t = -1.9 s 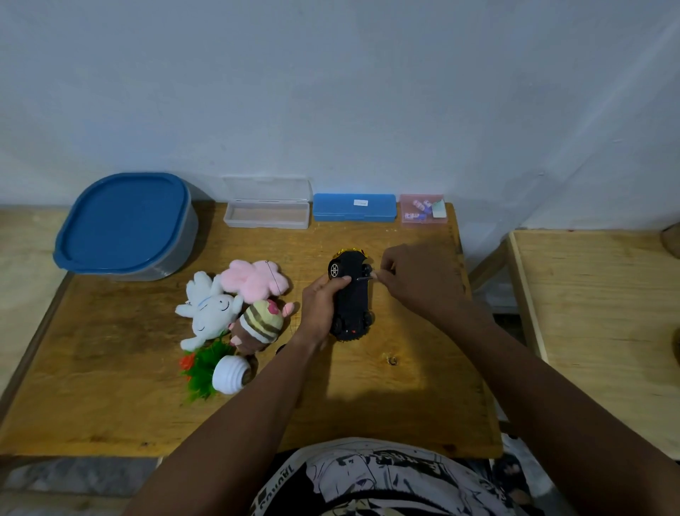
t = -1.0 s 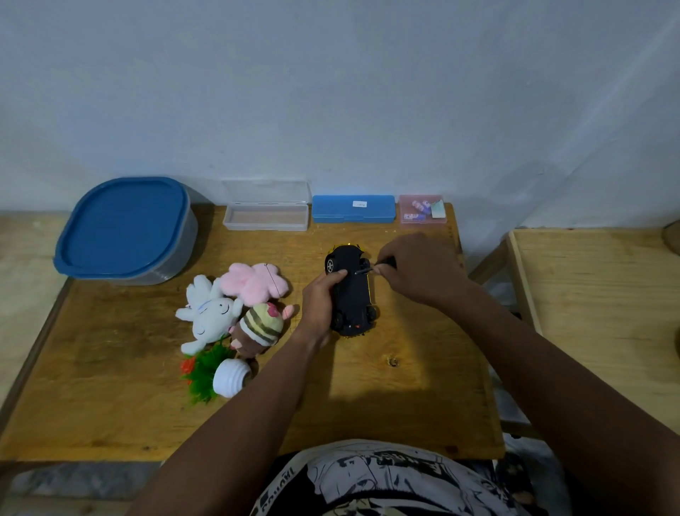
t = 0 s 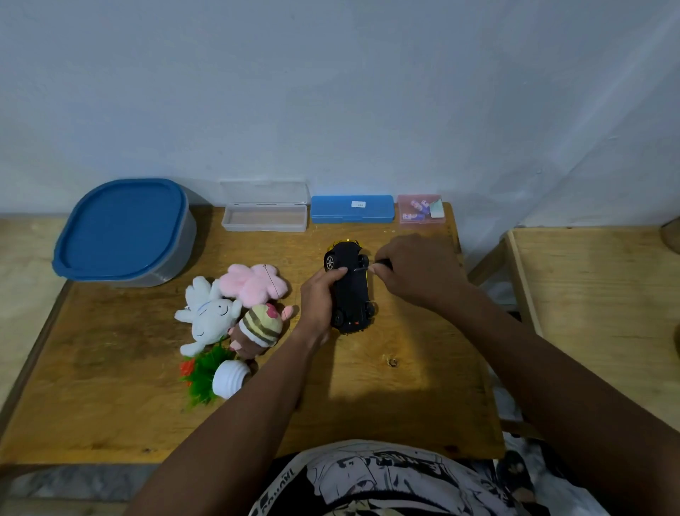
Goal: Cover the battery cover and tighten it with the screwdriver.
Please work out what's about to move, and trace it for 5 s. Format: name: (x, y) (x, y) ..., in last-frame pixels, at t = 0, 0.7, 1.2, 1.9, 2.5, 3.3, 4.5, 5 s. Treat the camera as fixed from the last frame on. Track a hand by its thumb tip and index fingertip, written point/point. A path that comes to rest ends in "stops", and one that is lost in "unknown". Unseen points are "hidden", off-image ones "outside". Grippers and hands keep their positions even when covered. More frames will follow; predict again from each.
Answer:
right hand: (370, 257)/(382, 270) (367, 253)/(393, 268) (367, 259)/(390, 269) (370, 265)/(389, 268) (376, 271)/(377, 257) (371, 258)/(390, 267) (379, 267)/(378, 260) (372, 258)/(372, 273)

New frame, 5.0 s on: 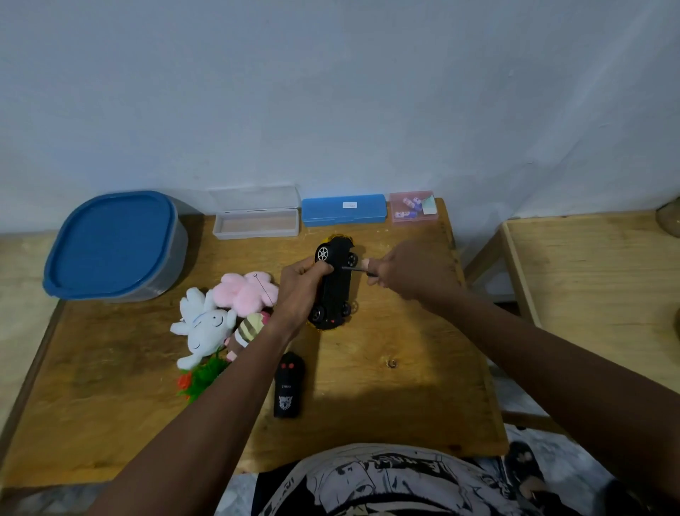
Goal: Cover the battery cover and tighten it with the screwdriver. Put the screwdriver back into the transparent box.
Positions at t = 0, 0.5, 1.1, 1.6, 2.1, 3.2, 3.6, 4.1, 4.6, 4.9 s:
gold toy car: (334, 283) (334, 282) (340, 289) (352, 281) (346, 281) (338, 294) stops
small black screwdriver: (364, 270) (365, 267) (361, 269) (368, 269) (375, 270) (256, 220) (262, 220) hidden hidden hidden
left hand: (330, 268)/(335, 275) (330, 266)/(338, 272) (334, 266)/(344, 271) (347, 278)/(351, 268) (364, 283)/(322, 256) (239, 232)/(210, 197) (235, 237)/(223, 204) (234, 232)/(222, 214) (235, 229)/(222, 211) (229, 236)/(218, 210)
right hand: (364, 261)/(365, 277) (361, 270)/(367, 275) (365, 267)/(361, 280) (363, 274)/(356, 283) (379, 279)/(371, 270) (274, 218)/(275, 219) (282, 210)/(285, 195) (286, 227)/(290, 218) (287, 218)/(291, 214) (276, 223)/(281, 210)

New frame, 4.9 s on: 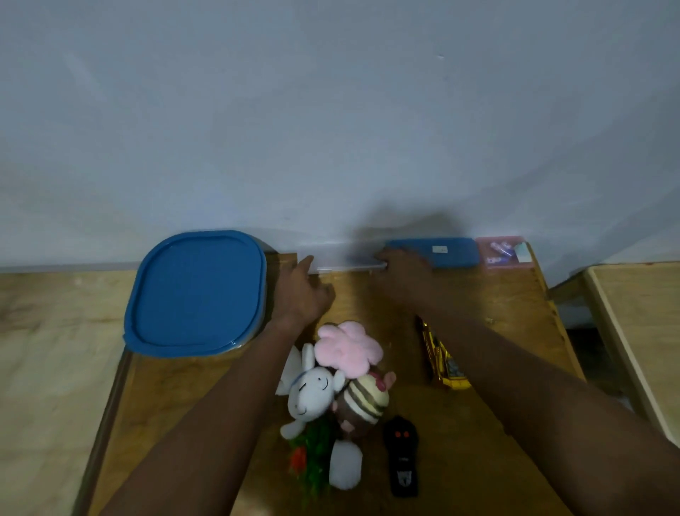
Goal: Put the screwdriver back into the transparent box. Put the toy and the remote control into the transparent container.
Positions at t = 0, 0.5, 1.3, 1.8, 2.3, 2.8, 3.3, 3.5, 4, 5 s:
blue container lid: (197, 293) (197, 293) (199, 297) (206, 293) (204, 291) (198, 290) (185, 362) (182, 417) (185, 458) (194, 447)
white bunny plush: (309, 389) (309, 389) (309, 389) (309, 389) (309, 389) (309, 389) (309, 389) (309, 389) (309, 389) (309, 375)
left hand: (326, 284)/(308, 254) (325, 347)/(312, 324) (132, 322)/(105, 304) (146, 315)/(128, 319) (146, 314)/(133, 318) (128, 315)/(123, 314) (94, 396)/(80, 389) (92, 469)/(82, 458) (112, 511)/(118, 491) (330, 419)/(306, 365)
right hand: (374, 271)/(373, 254) (398, 320)/(392, 310) (217, 316)/(244, 308) (238, 317)/(262, 283) (234, 307)/(252, 297) (239, 316)/(254, 299) (240, 398)/(258, 376) (241, 458)/(255, 438) (237, 510)/outside (380, 436)/(406, 410)

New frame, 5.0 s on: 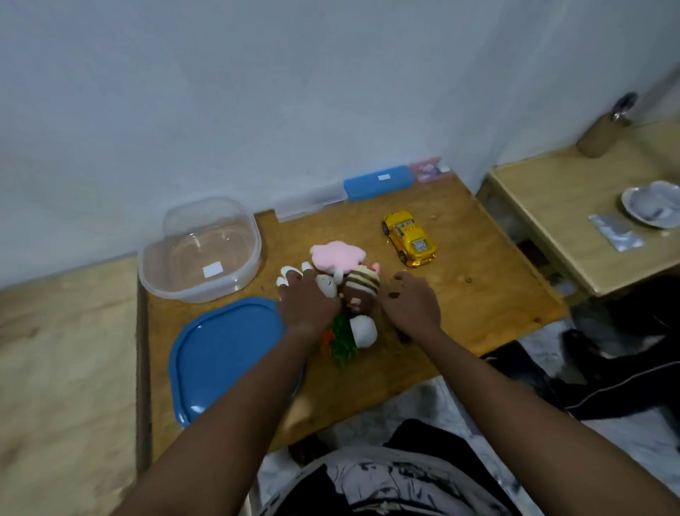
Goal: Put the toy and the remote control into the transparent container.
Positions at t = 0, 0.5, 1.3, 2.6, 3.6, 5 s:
white bunny plush: (313, 283) (310, 284) (219, 202) (192, 239) (201, 255) (182, 256)
black remote control: (399, 319) (402, 313) (334, 207) (218, 219) (218, 222) (237, 227)
left hand: (342, 296)/(310, 270) (343, 298)/(310, 280) (235, 201)/(216, 186) (186, 220)/(176, 225) (174, 238)/(152, 225) (384, 338)/(358, 316)
right hand: (382, 294)/(394, 276) (392, 316)/(401, 301) (322, 210)/(330, 190) (225, 222)/(230, 219) (234, 225)/(224, 217) (345, 286)/(333, 248)

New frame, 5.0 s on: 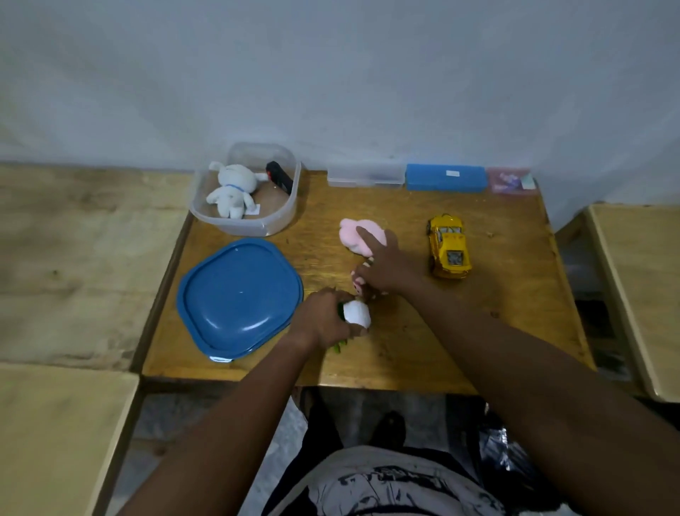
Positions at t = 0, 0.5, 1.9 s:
pink flower plush: (361, 236) (358, 230) (254, 168)
striped cake plush: (367, 279) (362, 268) (274, 212)
small artificial plant in white pot: (348, 318) (301, 242) (250, 210)
left hand: (368, 332)/(356, 302) (318, 244)/(300, 224) (240, 208)/(240, 200)
right hand: (357, 268)/(361, 228) (364, 234)/(361, 238) (255, 199)/(254, 173)

